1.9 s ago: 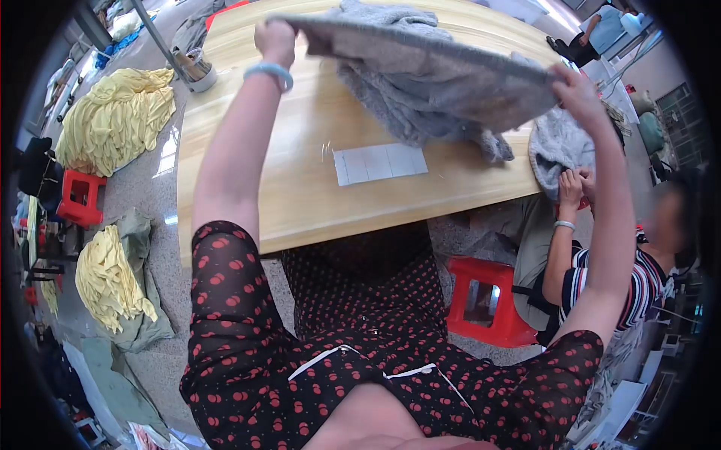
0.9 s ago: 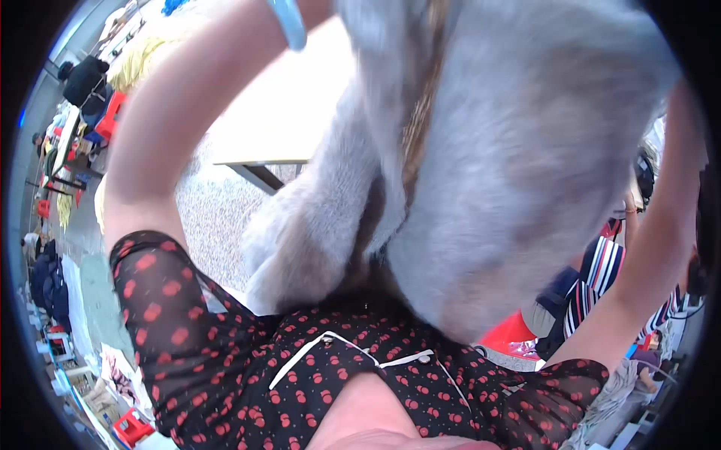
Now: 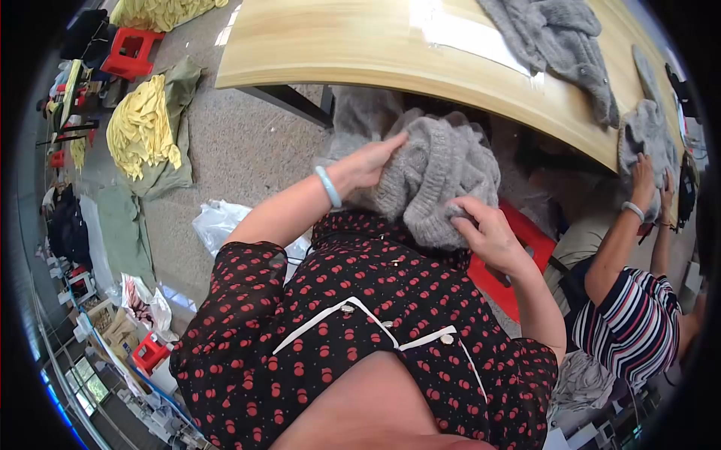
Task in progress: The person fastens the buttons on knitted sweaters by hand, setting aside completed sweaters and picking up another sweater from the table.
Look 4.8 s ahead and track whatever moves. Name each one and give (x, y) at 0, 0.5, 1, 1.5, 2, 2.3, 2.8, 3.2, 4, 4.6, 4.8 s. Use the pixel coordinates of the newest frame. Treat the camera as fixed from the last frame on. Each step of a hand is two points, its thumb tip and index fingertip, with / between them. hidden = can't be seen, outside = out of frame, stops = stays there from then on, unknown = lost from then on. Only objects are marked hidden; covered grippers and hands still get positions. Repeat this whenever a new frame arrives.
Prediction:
gray knitted sweater: (428, 174) (420, 177) (438, 172) hidden (451, 206) (428, 189) (425, 193) (410, 177) (419, 170) (427, 171) (425, 171)
left hand: (408, 135)/(425, 150) (378, 193)/(374, 202) (397, 197)/(389, 199) unknown
right hand: (458, 223)/(451, 207) (479, 237)/(477, 223) (544, 202)/(545, 186) unknown

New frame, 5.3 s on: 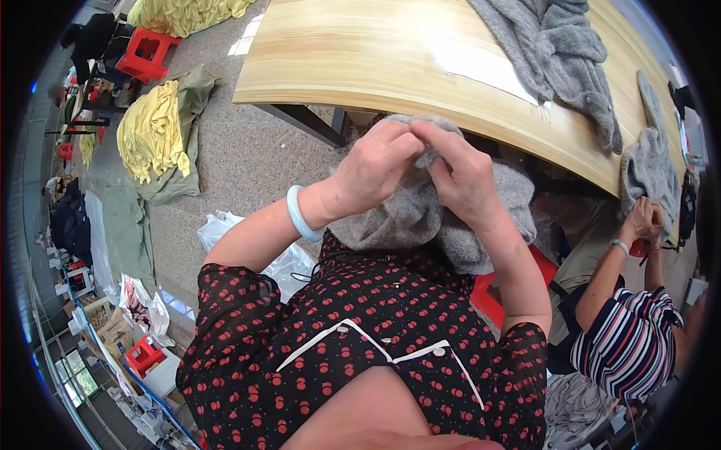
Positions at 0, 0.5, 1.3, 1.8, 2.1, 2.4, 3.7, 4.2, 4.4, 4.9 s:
gray knitted sweater: (424, 205) (418, 202) (416, 195) (418, 195) (431, 192) (437, 192) (461, 167) (452, 188) (446, 192) (449, 201)
left hand: (405, 154)/(421, 145) (398, 149)/(412, 144) (417, 148)/(430, 138) (413, 145)/(419, 141) (419, 151)/(423, 142) (424, 149)/(431, 141) (446, 94)/(461, 93) (401, 165)/(404, 166) (391, 175)/(391, 174) (444, 179)/(447, 173)
right hand: (441, 151)/(429, 130) (436, 148)/(425, 133) (448, 154)/(441, 141) (439, 153)/(432, 142) (462, 125)/(445, 102) (470, 133)/(451, 100) (514, 109)/(511, 92) (509, 169)/(505, 148) (504, 179)/(504, 164) (517, 182)/(518, 165)

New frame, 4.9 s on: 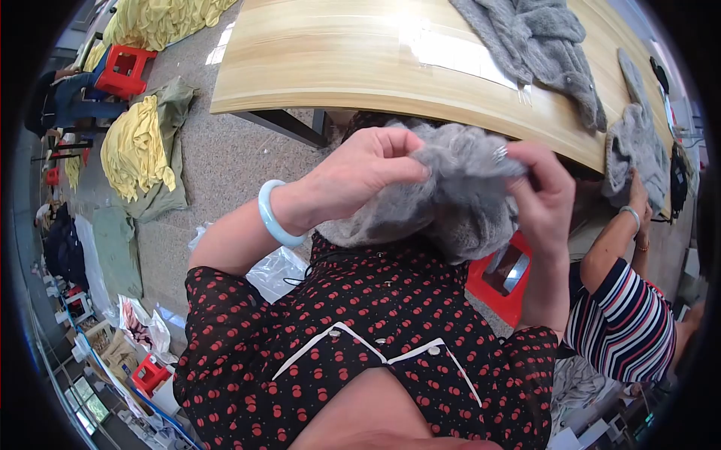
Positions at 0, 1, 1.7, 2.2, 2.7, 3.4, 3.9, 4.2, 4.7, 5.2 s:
gray knitted sweater: (434, 193) (421, 194) (412, 192) (410, 191) (409, 191) (404, 184) (424, 191) (430, 198) (430, 200) (422, 197)
left hand: (426, 172)/(429, 165) (409, 159)/(418, 148) (396, 154)/(413, 144) (401, 148)/(403, 140) (397, 159)/(406, 150) (384, 160)/(392, 154) (389, 166)/(406, 150) (444, 166)/(455, 142) (388, 182)/(398, 178) (405, 167)/(393, 159)
right hand: (502, 168)/(501, 151) (436, 160)/(432, 150) (434, 153)/(419, 135) (419, 153)/(415, 136) (417, 152)/(410, 134) (430, 177)/(427, 159) (436, 154)/(443, 161) (451, 157)/(454, 163) (424, 176)/(409, 162) (431, 171)/(428, 164)

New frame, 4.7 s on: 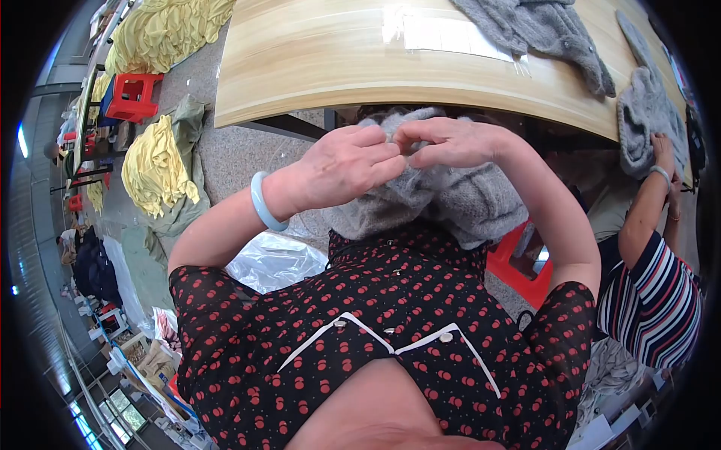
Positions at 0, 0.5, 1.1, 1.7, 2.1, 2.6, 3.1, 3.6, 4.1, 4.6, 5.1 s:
gray knitted sweater: (426, 186) (418, 183) (425, 175) (425, 171) (419, 177) (412, 174) (410, 182) (408, 184) (408, 180) (408, 175) (400, 175)
left hand: (380, 173)/(388, 167) (397, 155)/(384, 149) (402, 148)/(399, 135) (390, 139)/(386, 136) (387, 166)/(391, 170) (383, 181)/(384, 177) (394, 148)/(401, 141) (389, 160)/(391, 149) (380, 161)/(394, 143) (378, 155)/(392, 140) (386, 152)/(388, 144)
right hand: (416, 162)/(402, 149) (425, 156)/(422, 149) (457, 138)/(455, 125) (456, 135)/(454, 126) (494, 155)/(490, 135) (465, 187)/(449, 166) (431, 164)/(416, 147) (418, 158)/(411, 149) (415, 150)/(395, 129) (422, 144)/(402, 127) (404, 145)/(397, 134)

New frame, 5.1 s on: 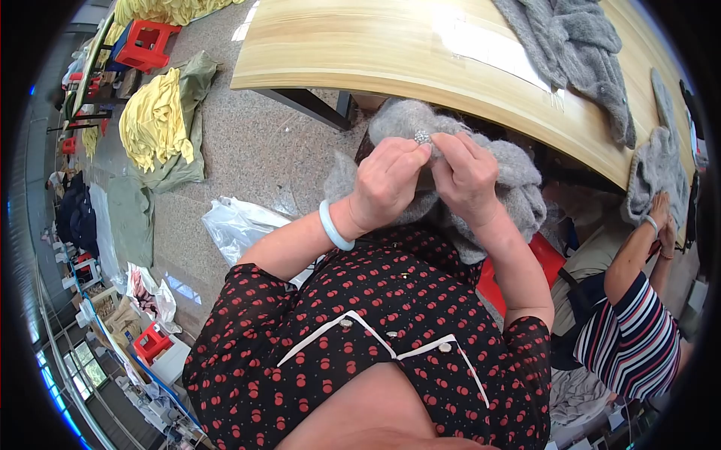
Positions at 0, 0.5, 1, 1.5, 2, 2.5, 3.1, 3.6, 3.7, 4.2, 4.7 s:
gray knitted sweater: (430, 182) (423, 183) (430, 176) (444, 177) (484, 192) (437, 189) (490, 191) (466, 196) (459, 190) (438, 180) (436, 179)
left hand: (420, 156)/(427, 149) (421, 138)/(429, 136) (398, 151)/(399, 156) (376, 177)/(376, 178) (448, 132)/(453, 124) (456, 120)/(471, 117) (438, 148)/(446, 138) (422, 147)/(444, 135) (419, 154)/(444, 140) (423, 156)/(440, 138) (429, 154)/(435, 140)
right hand: (439, 153)/(437, 141) (447, 155)/(437, 139) (495, 146)/(482, 118) (511, 167)/(510, 150) (523, 168)/(522, 145) (494, 153)/(485, 132) (465, 153)/(467, 147) (458, 149)/(446, 130) (462, 154)/(450, 136) (465, 155)/(452, 135) (465, 150)/(457, 133)

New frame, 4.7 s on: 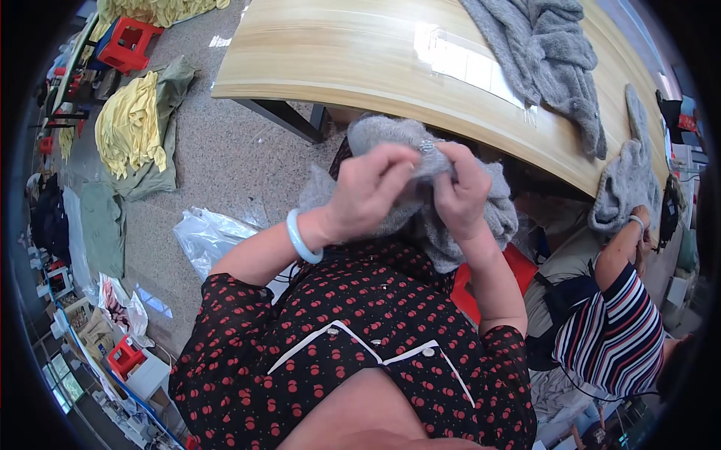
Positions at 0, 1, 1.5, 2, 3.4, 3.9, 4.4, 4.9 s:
gray knitted sweater: (415, 193) (412, 181) (406, 191) (395, 197) (250, 233) (214, 91) hidden hidden
left hand: (408, 170)/(415, 157) (377, 204)/(385, 192) (322, 234)/(331, 228) (321, 245)/(327, 238) (198, 282)/(205, 275) (176, 2)/(171, 2) unknown
right hand: (442, 166)/(435, 150) (484, 196)/(480, 176) (471, 240)/(468, 229) (419, 169)/(434, 152) (560, 125)/(568, 115) (562, 127)/(569, 115) (561, 123)/(577, 112) (572, 131)/(593, 113)

